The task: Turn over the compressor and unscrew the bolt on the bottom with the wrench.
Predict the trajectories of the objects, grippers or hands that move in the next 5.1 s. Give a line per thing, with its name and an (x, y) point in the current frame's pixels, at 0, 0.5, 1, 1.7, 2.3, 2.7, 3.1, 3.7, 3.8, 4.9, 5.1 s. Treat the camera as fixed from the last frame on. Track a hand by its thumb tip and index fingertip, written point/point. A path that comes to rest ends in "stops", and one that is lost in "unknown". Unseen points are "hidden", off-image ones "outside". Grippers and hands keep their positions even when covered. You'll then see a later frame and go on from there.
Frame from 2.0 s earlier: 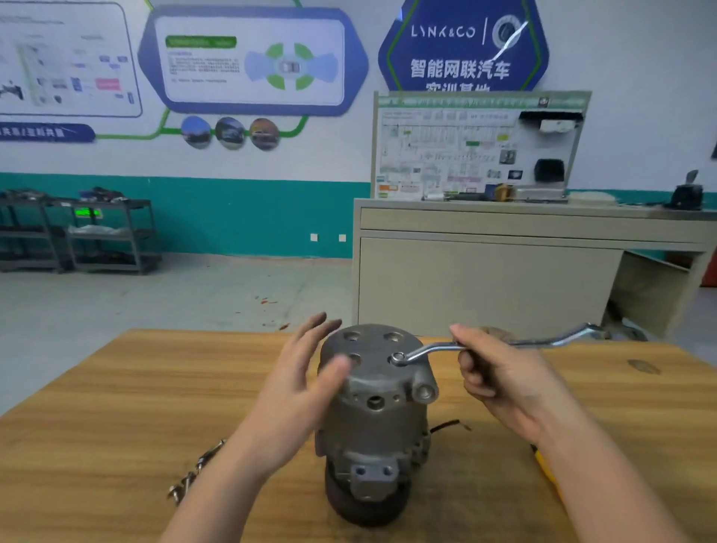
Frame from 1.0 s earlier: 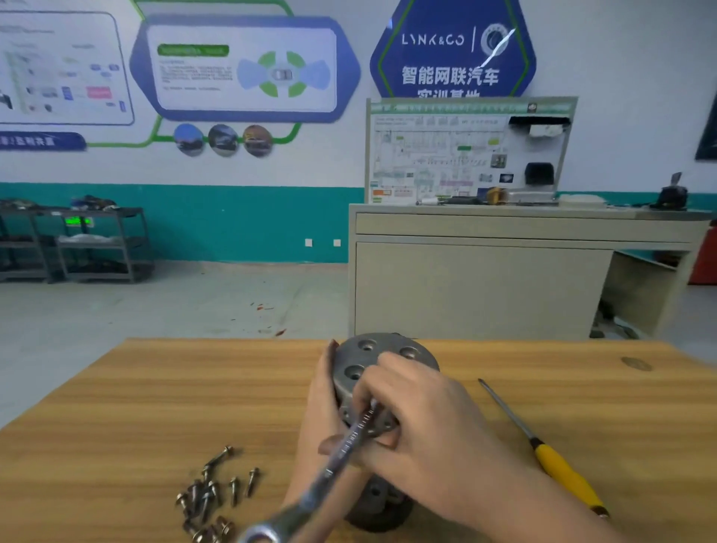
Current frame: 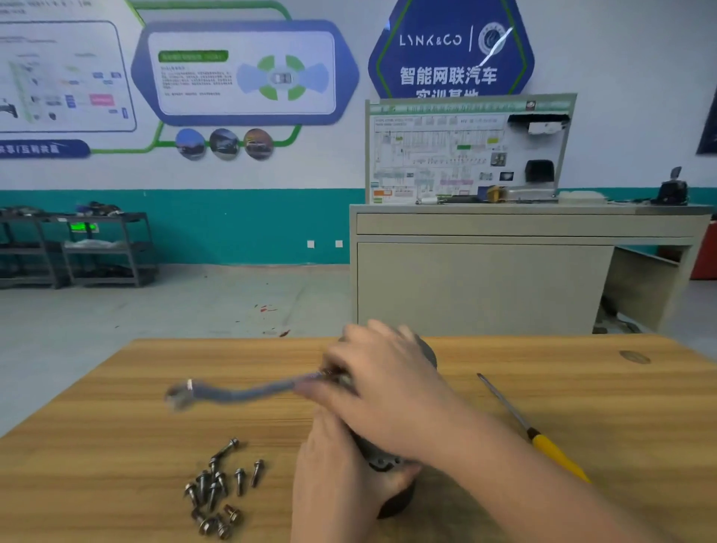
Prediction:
silver ring wrench: (286, 385) (428, 321) (338, 416) (322, 326) (422, 316) (316, 377) (444, 318) (468, 411) (516, 373) (519, 392) (520, 395)
grey metal compressor housing: (381, 409) (385, 398) (371, 402) (379, 413) (388, 398) (382, 398) (386, 396) (379, 396) (387, 395) stops
left hand: (412, 450)/(338, 359) (422, 473)/(328, 362) (417, 443)/(347, 360) (418, 453)/(324, 362) (429, 470)/(318, 374) (400, 436)/(336, 354) (425, 468)/(326, 360) (444, 436)/(337, 373) (427, 467)/(325, 366) unknown
right hand: (285, 385)/(317, 381) (413, 309)/(419, 332) (314, 408)/(354, 401) (339, 327)/(339, 332) (404, 307)/(414, 329) (307, 363)/(333, 371) (422, 310)/(429, 331) (398, 372)/(417, 388) (453, 320)/(443, 358) unknown

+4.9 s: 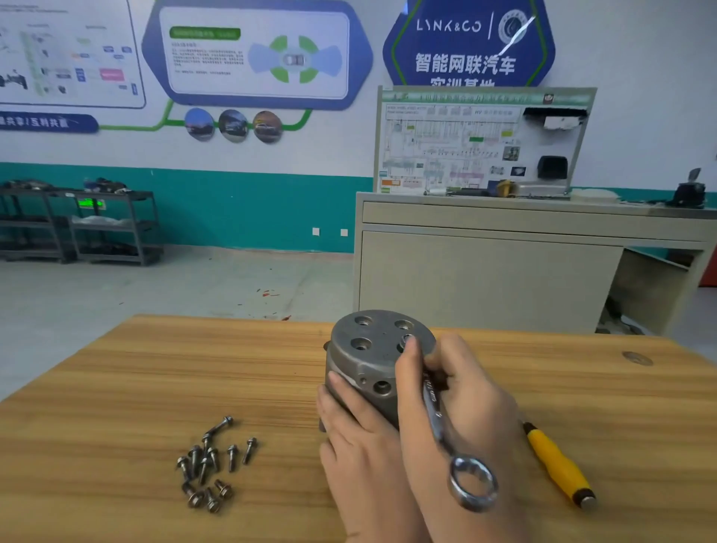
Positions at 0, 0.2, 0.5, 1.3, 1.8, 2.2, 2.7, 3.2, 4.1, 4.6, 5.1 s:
silver ring wrench: (520, 381) (520, 385) (446, 281) (459, 421) (428, 413) (471, 352) (511, 295) (480, 413) (380, 413) (361, 297) (503, 340)
steel bolt: (399, 347) (398, 348) (391, 353) (393, 352) (391, 347) (394, 352) (396, 357) (392, 353) (392, 358) (392, 360) (393, 353)

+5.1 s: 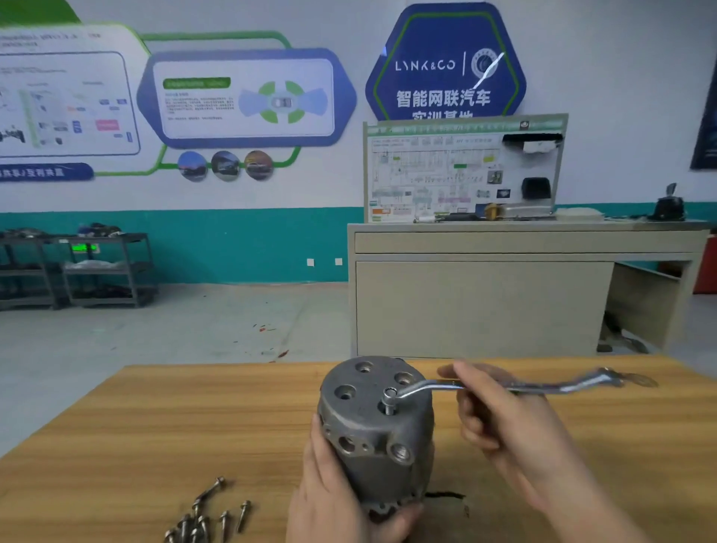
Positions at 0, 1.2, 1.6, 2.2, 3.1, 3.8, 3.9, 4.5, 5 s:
silver ring wrench: (499, 387) (294, 369) (520, 459) (557, 436) (512, 505) stops
grey metal compressor housing: (376, 433) (378, 446) (383, 437) (373, 448) (373, 448) (360, 440) (349, 442) (365, 459) (378, 463)
compressor half with black pulley: hidden outside outside outside outside (378, 533) (378, 529) (435, 482) (446, 460)
steel bolt: (389, 401) hidden (394, 396) (291, 329) hidden hidden hidden (230, 495) (230, 495)
left hand: (425, 511)/(331, 426) (432, 519)/(315, 406) (408, 459)/(314, 353) (291, 329)/(300, 318) (404, 382)/(356, 320) (389, 425)/(347, 326) (373, 438)/(333, 329) (393, 509)/(338, 377) (365, 446)/(336, 388)
right hand: (450, 368)/(434, 388) (308, 367)/(314, 366) (431, 395)/(407, 401) (482, 397)/(489, 404) (442, 427)/(416, 448) (406, 430)/(379, 437) (397, 440)/(376, 441) (430, 453)/(440, 408) (405, 432)/(472, 412)

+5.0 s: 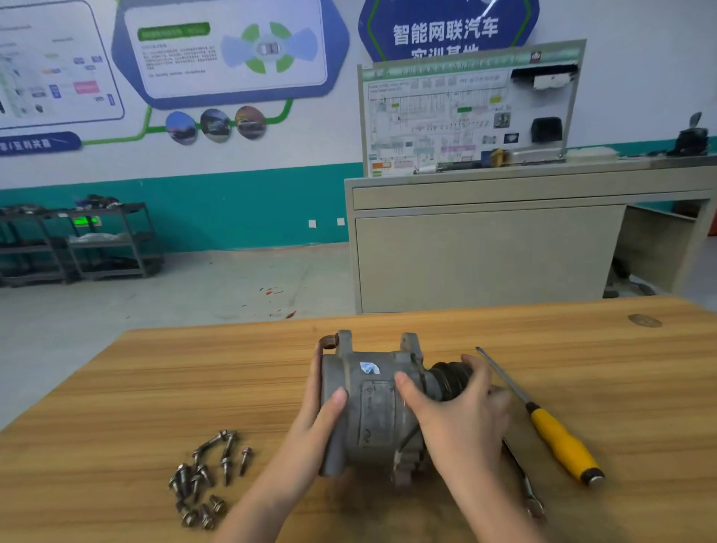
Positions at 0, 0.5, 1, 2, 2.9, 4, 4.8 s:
grey metal compressor housing: (364, 409) (356, 413) (364, 417) (355, 370) (344, 364) (432, 340) (314, 399)
compressor half with black pulley: (437, 403) (436, 404) (449, 406) (421, 450) (424, 441) (446, 444) (446, 444)
left hand: (349, 392)/(323, 339) (380, 355)/(368, 337) (391, 366)/(371, 326) (334, 370)/(359, 428) (380, 377)/(392, 393) (455, 440)/(371, 337) (267, 383)/(377, 411)
right hand: (394, 379)/(464, 357) (430, 358)/(479, 336) (485, 358)/(492, 353) (389, 309)/(417, 328) (349, 353)/(378, 377) (449, 393)/(440, 323) (262, 384)/(325, 372)

